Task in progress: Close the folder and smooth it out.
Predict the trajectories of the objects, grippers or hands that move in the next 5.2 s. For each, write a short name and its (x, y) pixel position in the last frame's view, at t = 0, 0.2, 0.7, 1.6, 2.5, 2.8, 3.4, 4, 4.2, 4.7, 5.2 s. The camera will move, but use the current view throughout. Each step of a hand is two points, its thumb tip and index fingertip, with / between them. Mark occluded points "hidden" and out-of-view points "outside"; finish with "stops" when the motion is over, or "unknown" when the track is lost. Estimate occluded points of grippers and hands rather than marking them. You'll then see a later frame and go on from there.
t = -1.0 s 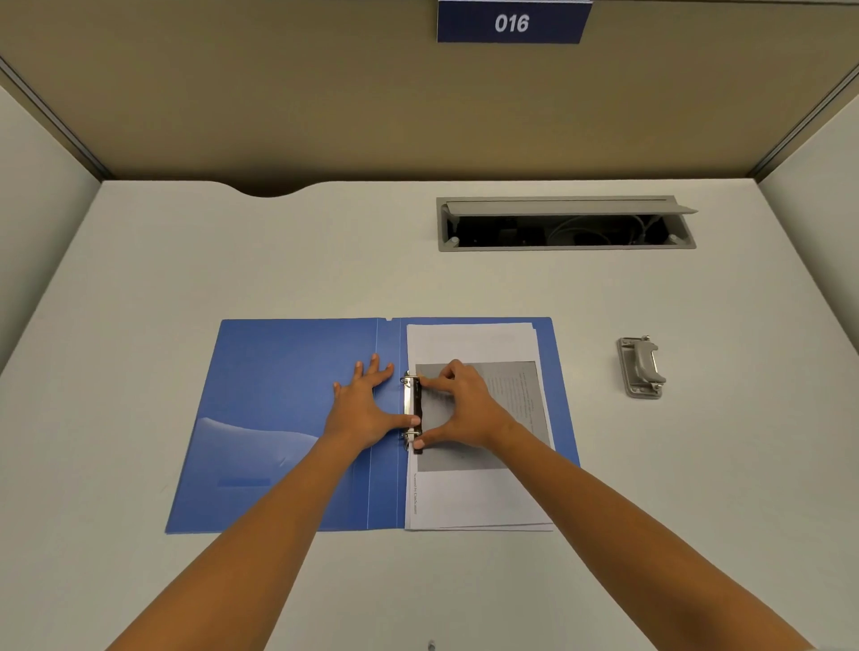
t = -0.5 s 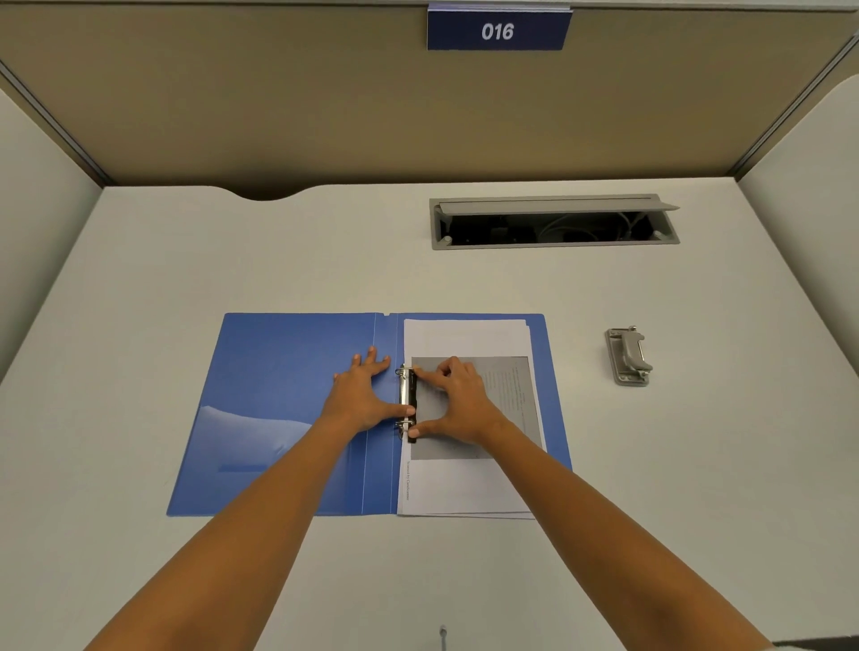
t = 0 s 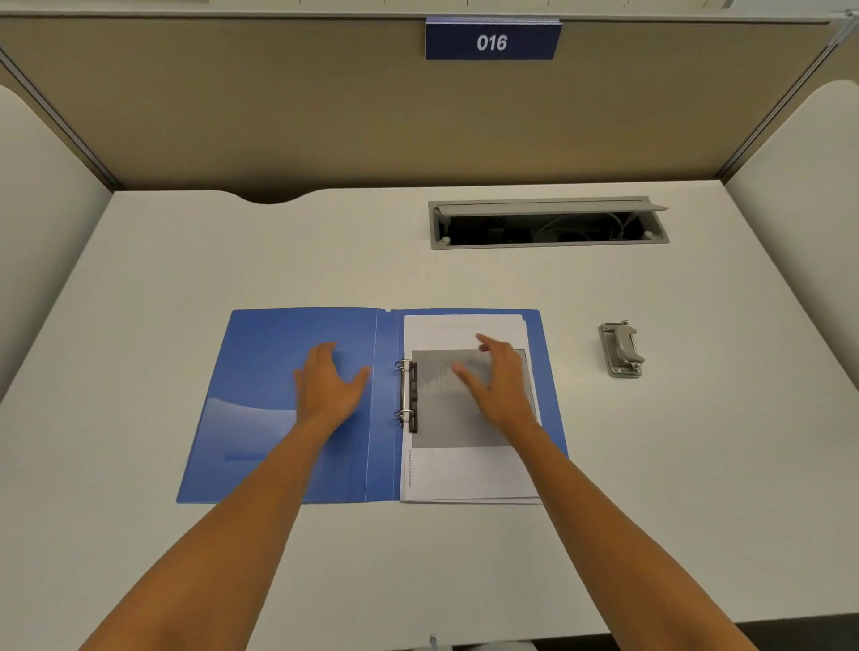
blue ring binder folder: (381, 403) (381, 403) (381, 404) (374, 387) (459, 378) (479, 377) (478, 387) (427, 375) (374, 372) (261, 356) (223, 340)
left hand: (358, 367)/(323, 346) (270, 388)/(224, 392) (245, 381)/(200, 398) (224, 312)/(204, 327) (428, 285)/(436, 329) (460, 350)/(463, 359) (484, 422)/(463, 384) (429, 415)/(405, 371) (393, 413)/(357, 368) (303, 413)/(246, 357) (262, 399)/(207, 343)
right hand: (462, 366)/(487, 338) (522, 373)/(557, 371) (516, 378)/(552, 379) (505, 377)/(548, 378) (499, 279)/(482, 284) (510, 343)/(541, 299) (495, 408)/(532, 370) (443, 416)/(475, 369) (397, 420)/(425, 371) (300, 407)/(319, 362) (285, 398)/(285, 355)

